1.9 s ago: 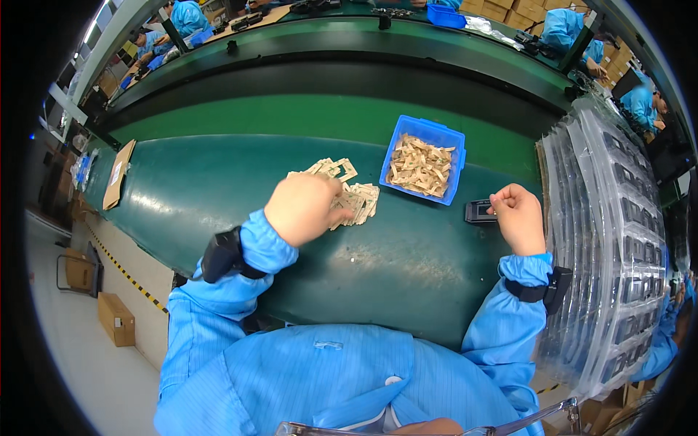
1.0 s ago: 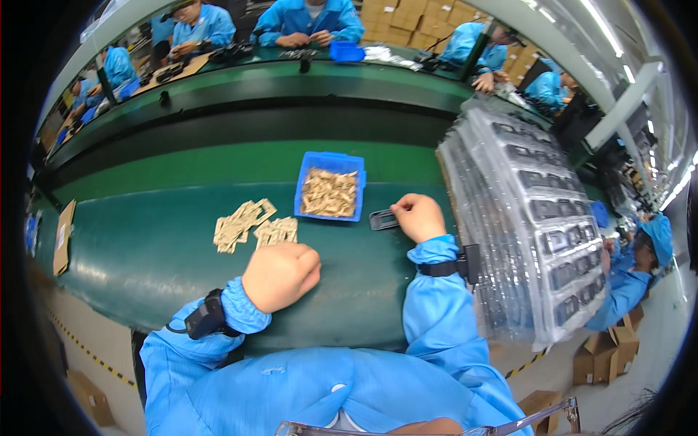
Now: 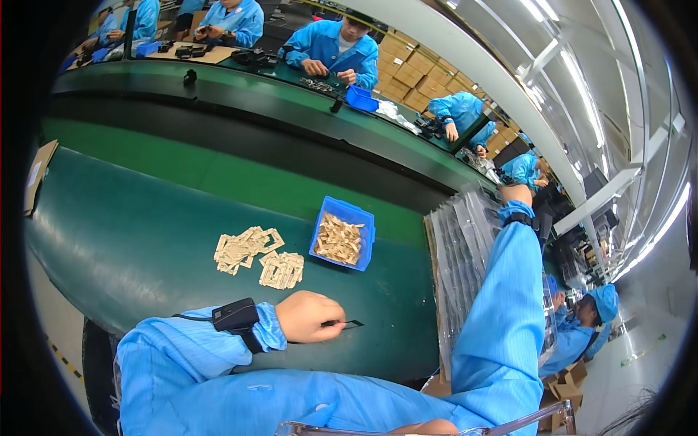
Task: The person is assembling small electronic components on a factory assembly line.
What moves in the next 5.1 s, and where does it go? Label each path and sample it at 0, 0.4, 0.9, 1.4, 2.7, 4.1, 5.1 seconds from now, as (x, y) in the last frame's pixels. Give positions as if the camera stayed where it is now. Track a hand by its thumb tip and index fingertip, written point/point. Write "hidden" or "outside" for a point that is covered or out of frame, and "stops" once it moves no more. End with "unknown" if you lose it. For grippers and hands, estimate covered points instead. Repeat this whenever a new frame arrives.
black plastic housing with window: hidden hidden hidden (352, 298) (338, 301) stops
black adhesive frame with tan backing: (345, 324) (347, 319) (343, 271) (334, 256) (372, 256) (368, 257) (362, 263)
left hand: (340, 328)/(336, 323) (344, 323)/(340, 319) (333, 281)/(337, 273) (318, 263)/(324, 247) (350, 271)/(361, 261) (333, 245)/(333, 240) (354, 270)/(360, 261)
right hand: (497, 186)/(507, 191) (498, 214)/(503, 207) (500, 205)/(509, 210) (352, 297)/(358, 291) (362, 266)/(357, 266) (368, 264)/(366, 258) (359, 273)/(354, 265)

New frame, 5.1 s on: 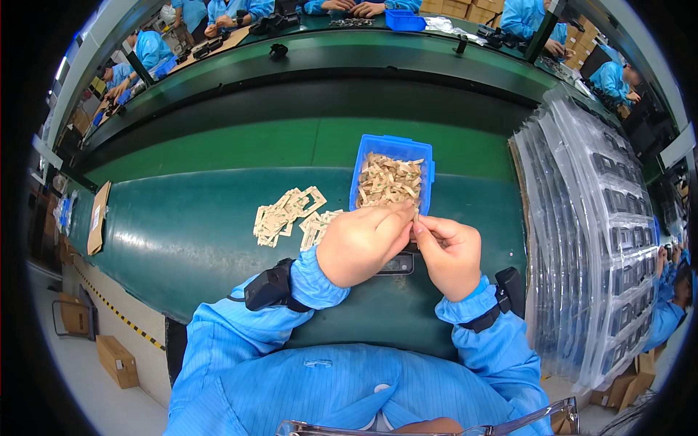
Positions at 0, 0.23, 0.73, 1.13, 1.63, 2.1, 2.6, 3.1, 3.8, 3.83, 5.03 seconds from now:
black adhesive frame with tan backing: (417, 215) (413, 216) (428, 215) (414, 215) (395, 255) (388, 259) stops
left hand: (405, 226)/(408, 214) (397, 228)/(402, 214) (400, 221)/(402, 200) (385, 227)/(388, 217) (371, 263)/(377, 261) (365, 266)/(367, 261) (372, 276)/(370, 268) (375, 288)/(383, 261) (373, 284)/(380, 261) stops
right hand: (415, 228)/(409, 218) (414, 229)/(410, 218) (437, 210)/(429, 204) (429, 221)/(435, 197) (401, 274)/(407, 238) (404, 278)/(405, 246) (411, 271)/(412, 253) stops

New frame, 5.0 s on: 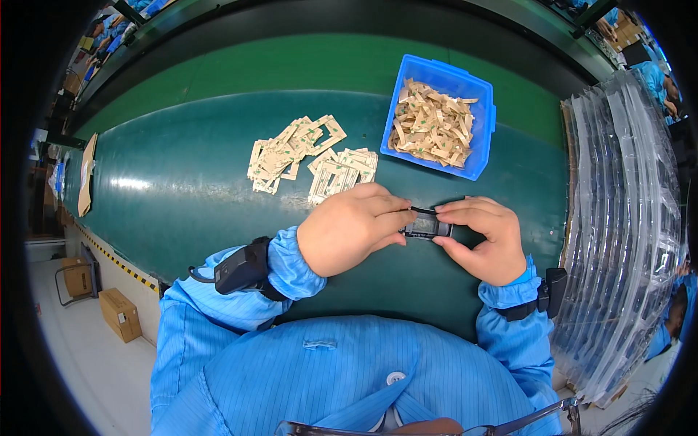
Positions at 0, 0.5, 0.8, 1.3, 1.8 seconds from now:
left hand: (398, 245)/(412, 215) (398, 244)/(412, 214) (393, 245)/(408, 224) (397, 241)/(407, 230) (405, 218)/(406, 196)
right hand: (443, 240)/(445, 217) (438, 244)/(444, 217) (439, 244)/(444, 217) (440, 245)/(443, 214) (440, 219)/(446, 222)

